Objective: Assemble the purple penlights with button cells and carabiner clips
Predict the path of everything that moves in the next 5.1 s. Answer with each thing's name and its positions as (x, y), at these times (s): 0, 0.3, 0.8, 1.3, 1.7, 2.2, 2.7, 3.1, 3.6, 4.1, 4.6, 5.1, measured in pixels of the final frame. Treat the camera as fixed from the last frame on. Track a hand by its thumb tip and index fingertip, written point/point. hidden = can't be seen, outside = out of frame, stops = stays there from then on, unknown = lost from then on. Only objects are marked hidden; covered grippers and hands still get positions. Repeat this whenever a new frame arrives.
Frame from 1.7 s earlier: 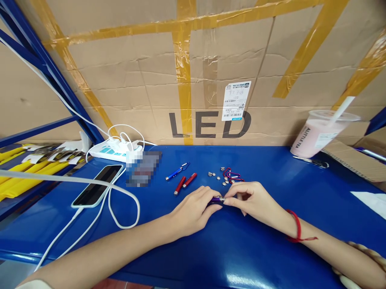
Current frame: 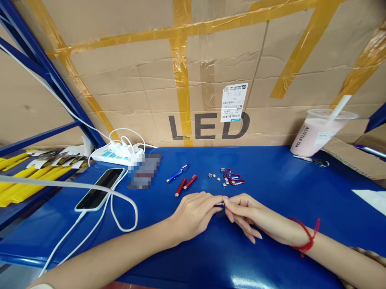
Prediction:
purple penlight: (218, 206) (214, 200) (212, 199) (214, 200) stops
left hand: (220, 207)/(227, 200) (216, 201)/(221, 197) (215, 201)/(219, 198) (216, 203)/(221, 200) stops
right hand: (224, 200)/(232, 222) (221, 192)/(228, 211) (223, 200)/(221, 200) (227, 185)/(222, 178) (225, 189)/(220, 180) (225, 189)/(220, 182) stops

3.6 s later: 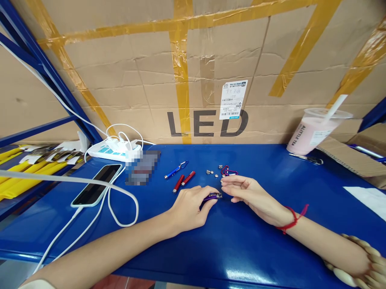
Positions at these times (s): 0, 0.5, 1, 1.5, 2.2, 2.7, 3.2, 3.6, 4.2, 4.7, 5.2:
purple penlight: (212, 196) (212, 196) (212, 197) (211, 197) (211, 197) (211, 195) (211, 195) (211, 196) (215, 205) stops
left hand: (215, 199)/(220, 196) (215, 199)/(220, 197) (214, 199)/(219, 196) (215, 200)/(220, 196) (214, 200)/(219, 196) (213, 198)/(218, 194) (213, 198)/(217, 192) (214, 198)/(217, 192) (215, 205)/(214, 208) stops
right hand: (222, 187)/(219, 180) (222, 187)/(219, 179) (222, 187)/(219, 179) (222, 186)/(218, 180) (220, 187)/(217, 183) (219, 191)/(217, 188) (220, 193)/(220, 190) (219, 194)/(219, 192) (222, 201)/(223, 212) (220, 202)/(222, 204) (216, 201)/(232, 205)

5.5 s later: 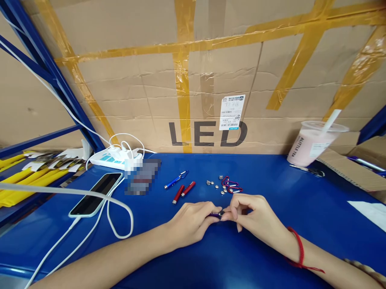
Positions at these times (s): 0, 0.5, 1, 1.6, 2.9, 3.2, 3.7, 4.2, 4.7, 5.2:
left hand: (217, 217)/(219, 217) (217, 216)/(221, 213) (217, 216)/(223, 214) (215, 213)/(220, 210) (214, 216)/(215, 219) (216, 218)/(213, 223) (218, 219)/(215, 222) (218, 221)/(218, 220) (218, 222)/(218, 221) (218, 220)/(218, 218)
right hand: (219, 214)/(236, 220) (220, 212)/(234, 218) (222, 216)/(226, 217) (222, 214)/(228, 213) (231, 211)/(222, 215) (229, 213)/(220, 214) (226, 213)/(224, 219) (222, 214)/(223, 222) stops

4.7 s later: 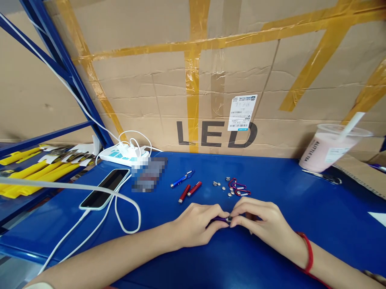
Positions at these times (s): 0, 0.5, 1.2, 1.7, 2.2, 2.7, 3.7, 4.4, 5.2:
right hand: (231, 218)/(231, 225) (230, 218)/(232, 223) (229, 221)/(232, 225) (231, 219)/(233, 221) (229, 218)/(234, 231) (229, 218)/(238, 237) (226, 212)/(232, 233) (225, 214)/(232, 237) (224, 215)/(233, 238)

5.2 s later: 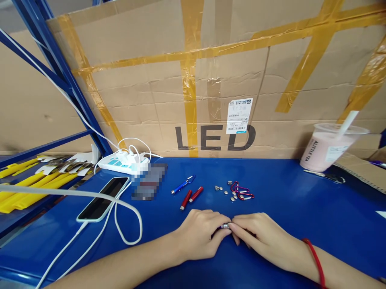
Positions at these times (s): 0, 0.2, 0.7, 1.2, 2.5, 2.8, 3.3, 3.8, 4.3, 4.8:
purple penlight: (224, 226) (223, 227) (223, 228) (222, 228) (224, 228) (224, 227) (219, 215) (219, 218) stops
left hand: (228, 229)/(232, 230) (228, 230)/(231, 228) (228, 231)/(229, 228) (229, 231)/(229, 228) (228, 231)/(228, 229) (228, 230)/(230, 228) (224, 215)/(224, 215) (224, 215)/(223, 217) (224, 217)/(222, 222) (225, 217)/(223, 222)
right hand: (229, 222)/(239, 246) (229, 223)/(240, 247) (228, 222)/(240, 247) (227, 224)/(240, 247) (229, 222)/(240, 245) (229, 223)/(240, 244) (241, 201)/(232, 198) (242, 214)/(229, 205) (240, 216)/(226, 208) (240, 218)/(225, 209)

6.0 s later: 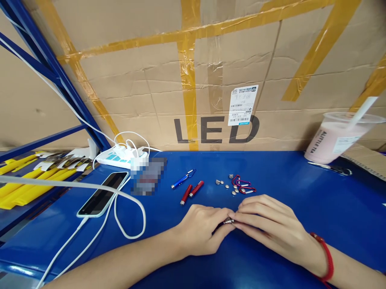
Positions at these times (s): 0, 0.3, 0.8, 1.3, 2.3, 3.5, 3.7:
purple penlight: (226, 222) (227, 217) (230, 214) (230, 214) stops
left hand: (233, 224)/(233, 225) (230, 218)/(230, 217) (230, 215)/(232, 215) stops
right hand: (241, 223)/(233, 219) (243, 222)/(234, 218) (246, 219)/(236, 219) (244, 216)/(238, 217) (236, 215)/(238, 219) stops

